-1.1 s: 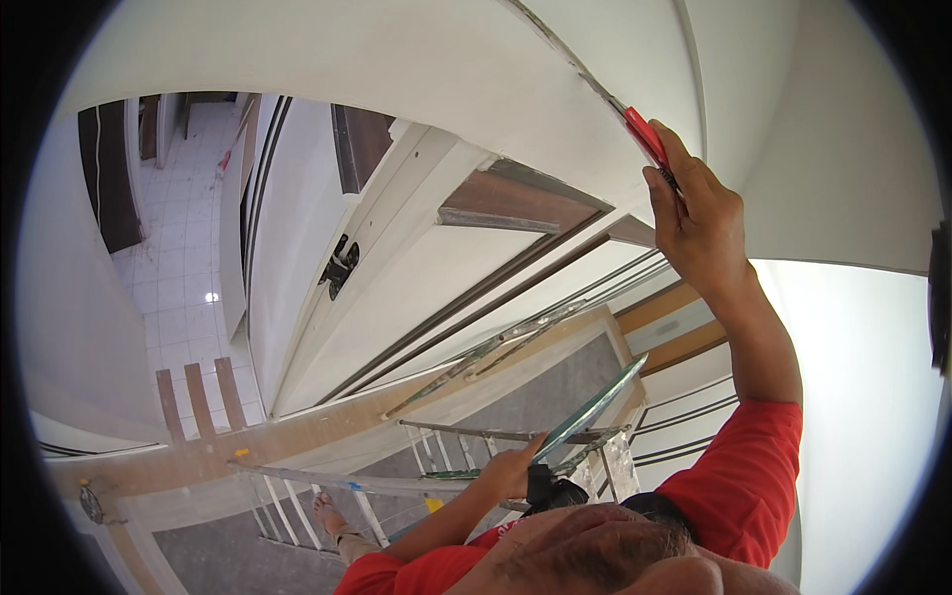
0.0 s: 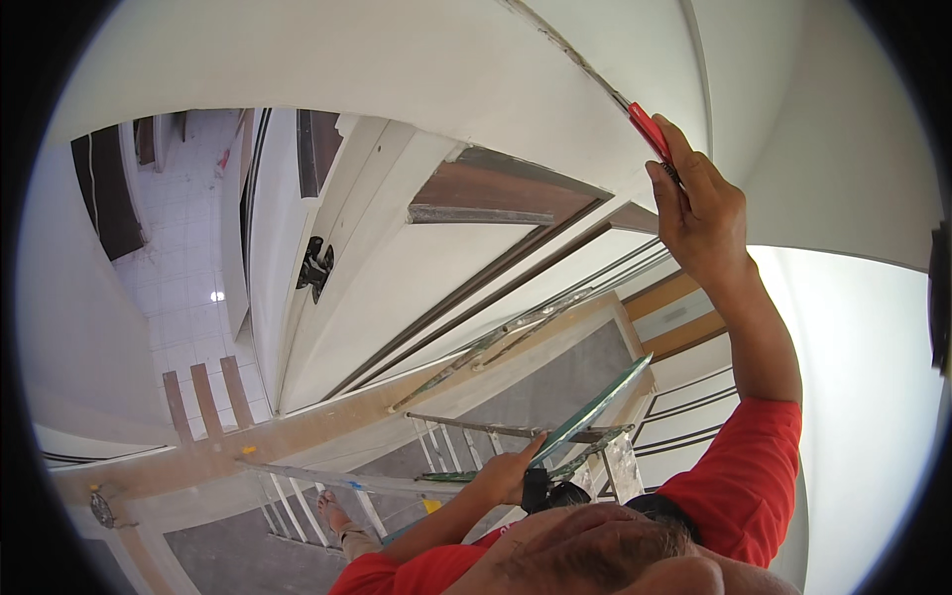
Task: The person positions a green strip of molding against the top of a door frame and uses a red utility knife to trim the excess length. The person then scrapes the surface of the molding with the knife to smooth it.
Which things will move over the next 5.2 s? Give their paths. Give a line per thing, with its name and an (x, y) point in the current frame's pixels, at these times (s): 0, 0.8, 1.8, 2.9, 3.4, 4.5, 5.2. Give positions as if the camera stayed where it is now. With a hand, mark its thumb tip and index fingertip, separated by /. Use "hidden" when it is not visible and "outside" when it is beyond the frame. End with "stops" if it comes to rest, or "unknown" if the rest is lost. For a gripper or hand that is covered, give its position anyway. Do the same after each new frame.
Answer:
red utility knife: (647, 129) (653, 127) (631, 112) (644, 133) (637, 111) (660, 145) (657, 134)
right hand: (652, 164)/(655, 113) (656, 166)/(662, 114) (635, 155)/(640, 97) (649, 169)/(651, 117) (648, 156)/(650, 99) (660, 178)/(667, 131) (656, 171)/(663, 126)

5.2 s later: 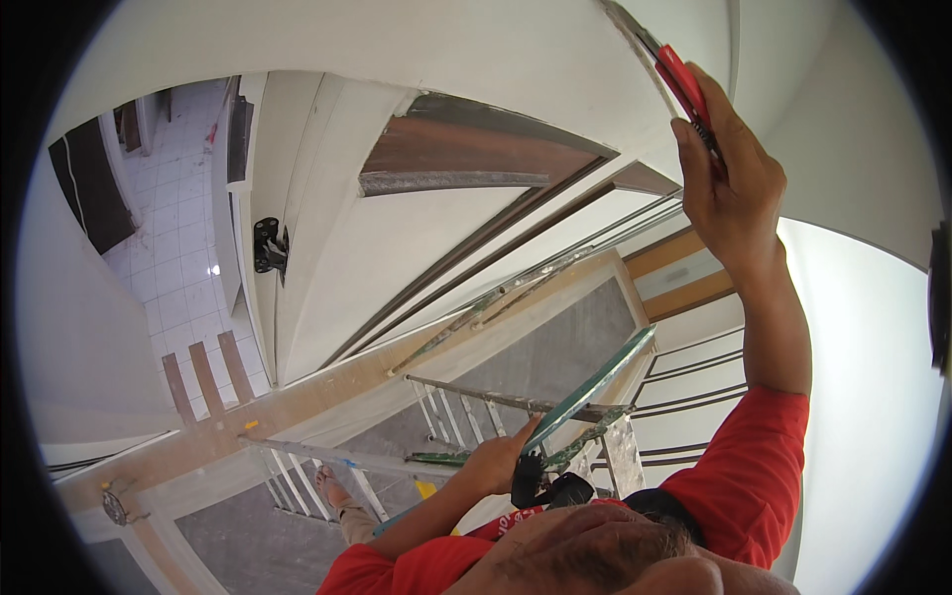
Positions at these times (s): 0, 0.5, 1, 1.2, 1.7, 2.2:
red utility knife: (678, 80) (674, 88) (689, 122) (685, 113) (689, 127) (688, 127)
right hand: (676, 126)/(688, 70) (675, 133)/(683, 81) (686, 150)/(694, 104) (685, 147)/(693, 103) (690, 158)/(697, 115) (688, 156)/(696, 117)

